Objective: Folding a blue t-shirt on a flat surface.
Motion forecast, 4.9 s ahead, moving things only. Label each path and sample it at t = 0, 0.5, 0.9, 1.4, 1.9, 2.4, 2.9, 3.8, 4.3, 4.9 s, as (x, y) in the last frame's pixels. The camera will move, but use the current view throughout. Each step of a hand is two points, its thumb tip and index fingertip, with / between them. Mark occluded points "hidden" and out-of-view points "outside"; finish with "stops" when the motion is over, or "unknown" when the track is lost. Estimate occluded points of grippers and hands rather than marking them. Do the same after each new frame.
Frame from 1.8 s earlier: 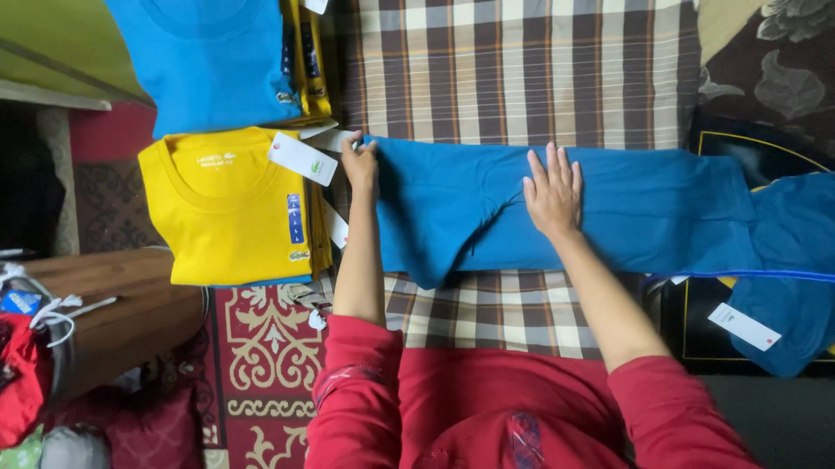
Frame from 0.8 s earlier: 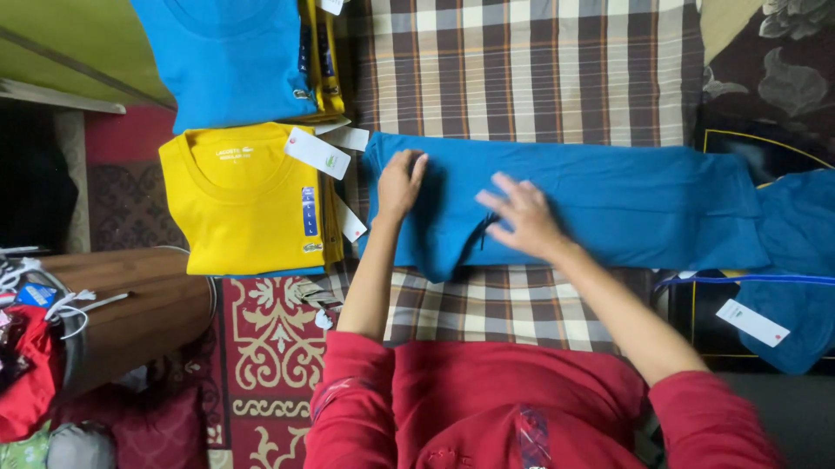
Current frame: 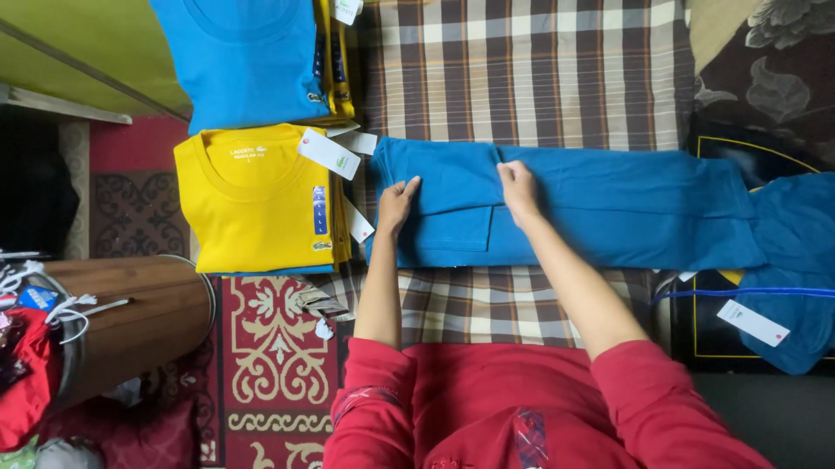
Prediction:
left hand: (420, 181)/(416, 201) (409, 180)/(399, 187) (457, 178)/(442, 153) (427, 164)/(402, 142) (429, 162)/(402, 139) (430, 162)/(405, 139) (432, 161)/(408, 137) (432, 160)/(409, 138) (433, 159)/(409, 136) (425, 161)/(404, 137)
right hand: (499, 166)/(498, 170) (494, 175)/(500, 155) (464, 192)/(459, 163) (533, 179)/(539, 148) (598, 169)/(616, 144) (556, 181)/(565, 151) (695, 177)/(693, 156) (656, 165)/(679, 140) (691, 172)/(711, 156) (430, 193)/(430, 157)

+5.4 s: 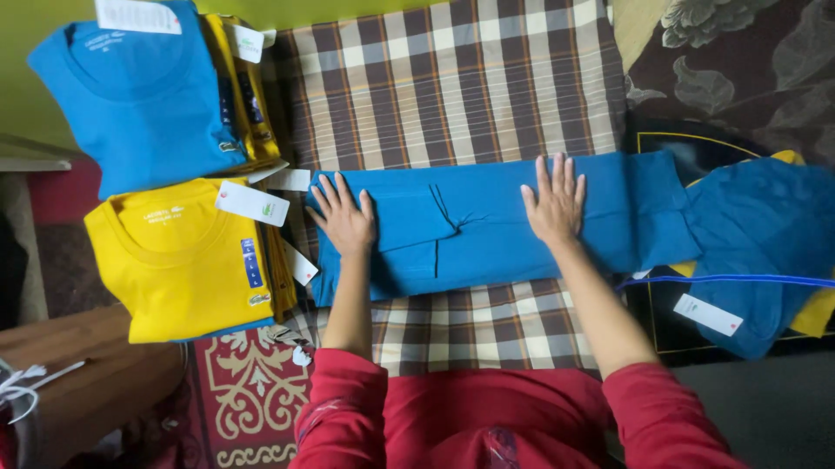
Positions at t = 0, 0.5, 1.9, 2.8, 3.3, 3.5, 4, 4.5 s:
teal-blue t-shirt: (502, 223) (504, 221) (488, 217) (465, 221) (463, 220) (465, 217) (466, 217) (483, 221)
left hand: (365, 193)/(338, 173) (410, 199)/(384, 175) (381, 196)/(355, 175) (384, 198)/(357, 178) (383, 198)/(357, 178) (381, 197)/(356, 176) (378, 196)/(354, 175) (376, 182)/(346, 165)
right hand: (523, 188)/(539, 159) (536, 191)/(546, 158) (634, 192)/(650, 198) (613, 174)/(620, 154) (554, 171)/(573, 142) (559, 171)/(572, 139) (503, 204)/(507, 172) (476, 195)/(478, 167)

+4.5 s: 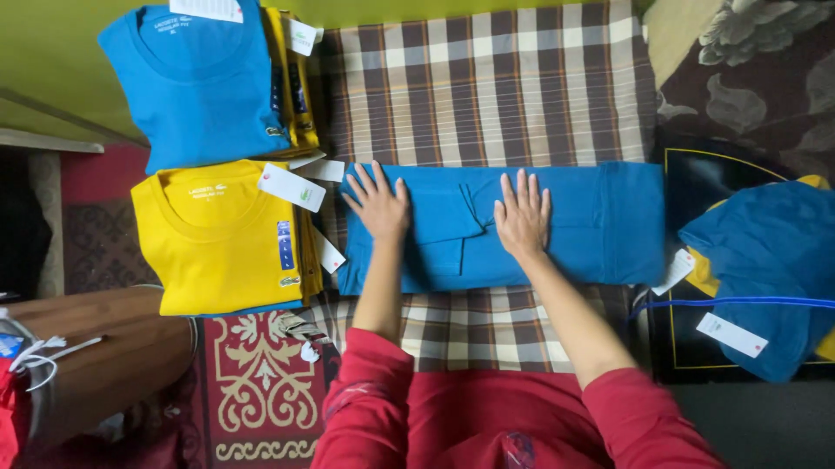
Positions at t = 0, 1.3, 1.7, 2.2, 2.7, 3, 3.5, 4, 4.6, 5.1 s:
left hand: (401, 181)/(374, 161) (397, 239)/(373, 217) (366, 290)/(335, 292) (343, 284)/(340, 286) (342, 281)/(336, 280) (337, 292)/(326, 288) (444, 241)/(426, 214) stops
right hand: (497, 201)/(502, 174) (511, 219)/(518, 192) (485, 294)/(484, 256) (514, 284)/(495, 272) (578, 297)/(556, 272) (554, 268)/(537, 249) (483, 208)/(484, 180) (508, 203)/(520, 171) (599, 185)/(619, 160) (645, 177)/(658, 181)

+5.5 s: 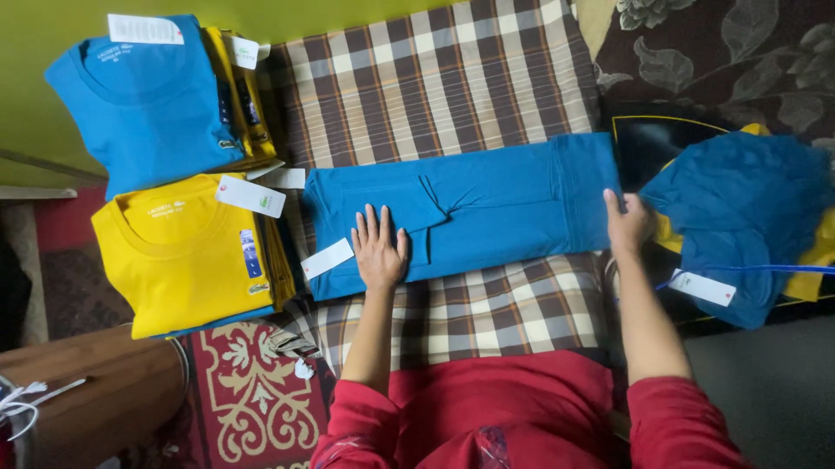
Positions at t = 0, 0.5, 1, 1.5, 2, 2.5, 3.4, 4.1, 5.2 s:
teal-blue t-shirt: (463, 212) (440, 219) (424, 221) (426, 219) (442, 200) (448, 206) (445, 204) (450, 203) (453, 206)
left hand: (403, 231)/(385, 206) (403, 230)/(385, 207) (400, 233)/(383, 209) (394, 228)/(382, 209) (385, 242)/(373, 226) (397, 226)/(380, 205) (394, 226)/(380, 206) (408, 208)/(386, 190) (382, 186)/(353, 168)
right hand: (606, 193)/(617, 199) (544, 212)/(561, 185) (488, 229)/(491, 204) (513, 167)/(529, 164) (560, 173)/(569, 174) (497, 178)/(508, 151) (528, 170)/(536, 141) (490, 188)/(496, 160) (474, 183)/(476, 155)

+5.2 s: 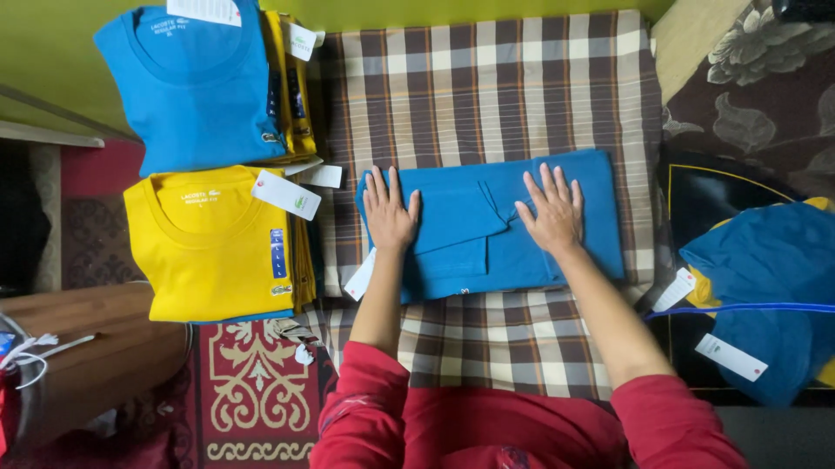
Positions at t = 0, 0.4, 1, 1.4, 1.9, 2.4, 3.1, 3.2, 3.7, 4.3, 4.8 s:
left hand: (419, 193)/(392, 168) (421, 191)/(394, 167) (503, 200)/(495, 172) (498, 197)/(495, 168) (447, 194)/(425, 168) (382, 264)/(366, 258) (352, 284)/(336, 283) (352, 285)/(336, 282) (350, 264)/(333, 246) (360, 255)/(354, 243) (358, 255)/(354, 244)
right hand: (518, 204)/(525, 174) (516, 193)/(523, 164) (513, 192)/(521, 162) (505, 198)/(501, 170) (503, 196)/(501, 169) (505, 195)/(504, 166) stops

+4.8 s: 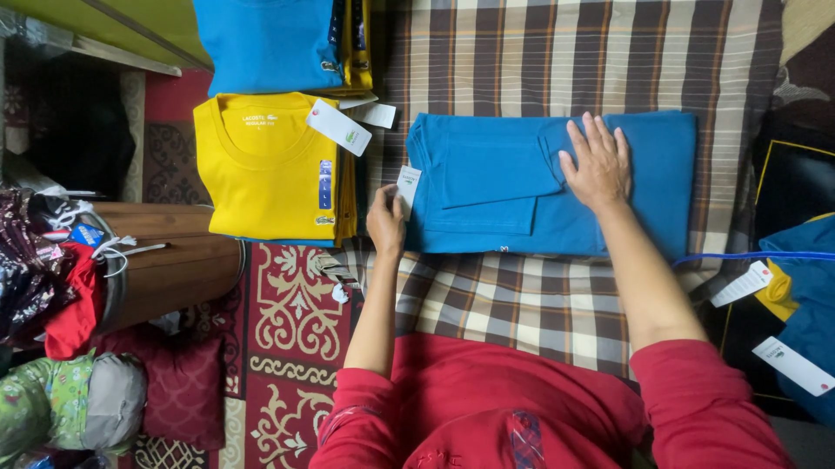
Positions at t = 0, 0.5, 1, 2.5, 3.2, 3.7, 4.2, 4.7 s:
teal-blue t-shirt: (549, 184) (549, 183) (548, 183) (544, 180) (540, 184) (530, 183) (494, 180) (485, 177)
left hand: (400, 198)/(397, 188) (413, 206)/(407, 197) (430, 197)/(423, 183) (471, 199)/(455, 166) (469, 202)/(454, 168) (483, 187)/(479, 166) (500, 157)/(491, 162) (435, 162)/(431, 167)
right hand: (561, 152)/(569, 121) (560, 150)/(569, 121) (561, 152)/(569, 121) (464, 175)/(461, 143) (659, 181)/(692, 164) (626, 192)/(649, 179) (561, 219)/(561, 198) (570, 173)/(571, 172)

